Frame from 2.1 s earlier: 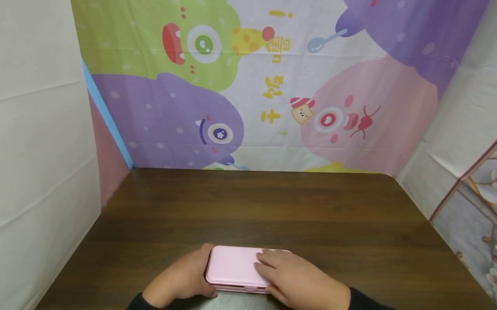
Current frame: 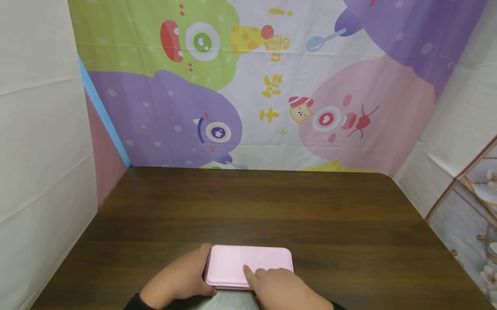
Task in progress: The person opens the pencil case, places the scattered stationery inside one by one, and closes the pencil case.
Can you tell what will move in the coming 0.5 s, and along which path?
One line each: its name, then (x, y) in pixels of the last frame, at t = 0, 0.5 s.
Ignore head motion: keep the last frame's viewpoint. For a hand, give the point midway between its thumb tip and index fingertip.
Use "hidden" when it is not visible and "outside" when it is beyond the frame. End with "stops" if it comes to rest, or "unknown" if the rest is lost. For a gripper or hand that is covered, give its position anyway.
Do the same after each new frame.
right hand: (246, 279) (270, 255)

